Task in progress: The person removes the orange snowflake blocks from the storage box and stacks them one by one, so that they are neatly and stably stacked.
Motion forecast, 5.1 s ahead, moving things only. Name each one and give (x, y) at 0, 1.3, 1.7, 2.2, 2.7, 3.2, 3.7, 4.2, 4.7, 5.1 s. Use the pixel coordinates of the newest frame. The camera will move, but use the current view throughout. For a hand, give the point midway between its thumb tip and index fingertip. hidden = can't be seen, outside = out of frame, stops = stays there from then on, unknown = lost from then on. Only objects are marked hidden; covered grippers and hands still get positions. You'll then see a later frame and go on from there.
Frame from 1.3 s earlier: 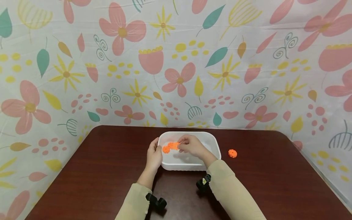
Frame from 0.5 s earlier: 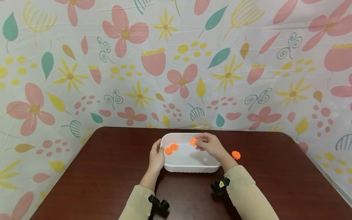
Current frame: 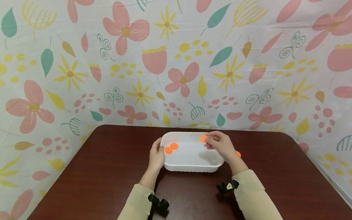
orange snowflake block: (204, 139) (233, 143) (237, 145) (238, 149) (237, 151) stops
right hand: (212, 138) (241, 141) (244, 143) (246, 147) (246, 149) (246, 151) (247, 152) (247, 150) (247, 146) (241, 143)

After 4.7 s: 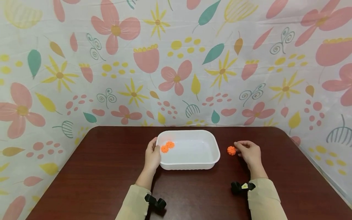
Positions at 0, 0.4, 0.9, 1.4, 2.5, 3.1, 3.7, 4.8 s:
right hand: (242, 142) (235, 139) (223, 134) (210, 133) (184, 135) (178, 137) (177, 141) (175, 147)

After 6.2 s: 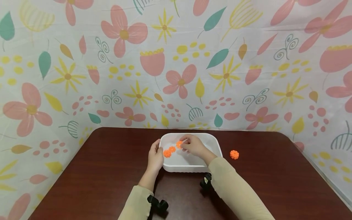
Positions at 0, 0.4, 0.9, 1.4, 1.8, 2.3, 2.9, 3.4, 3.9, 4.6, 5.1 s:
orange snowflake block: (180, 144) (184, 144) (190, 142) (200, 139) (209, 138) (218, 139) (225, 141) (233, 142) (236, 147) (234, 152) (234, 153)
right hand: (185, 144) (191, 142) (197, 140) (206, 137) (216, 136) (225, 138) (232, 140) (241, 141) (244, 146) (244, 149) (247, 146)

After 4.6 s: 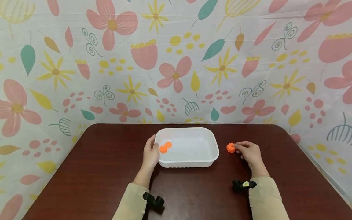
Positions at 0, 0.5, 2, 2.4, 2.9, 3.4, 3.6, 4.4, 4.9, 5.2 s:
orange snowflake block: (163, 149) (163, 149) (163, 149) (163, 149) (163, 149) (163, 149) (163, 149) (166, 146) (167, 145) (170, 145)
right hand: (241, 144) (243, 141) (182, 135) (172, 139) (171, 145) (169, 149) (169, 149) (172, 148) (174, 146) (177, 147)

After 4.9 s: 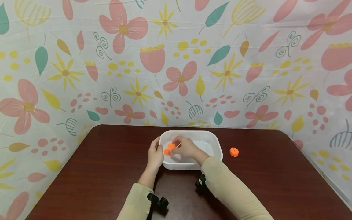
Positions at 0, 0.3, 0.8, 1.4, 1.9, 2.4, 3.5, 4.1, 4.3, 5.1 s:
orange snowflake block: (171, 147) (174, 147) (183, 146) (192, 143) (200, 140) (207, 138) (230, 140) (238, 144) (238, 145) (235, 149)
right hand: (177, 149) (181, 149) (189, 148) (198, 145) (206, 141) (213, 140) (235, 140) (243, 145) (244, 146) (241, 151)

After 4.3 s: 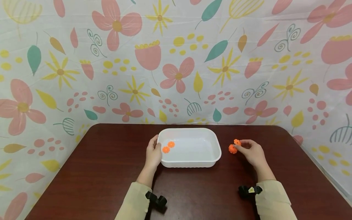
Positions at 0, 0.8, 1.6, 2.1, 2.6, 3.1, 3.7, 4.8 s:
orange snowflake block: (237, 142) (234, 146) stops
right hand: (243, 143) (241, 148) (240, 147) (237, 140) (228, 137) (216, 135) (200, 136) (173, 140)

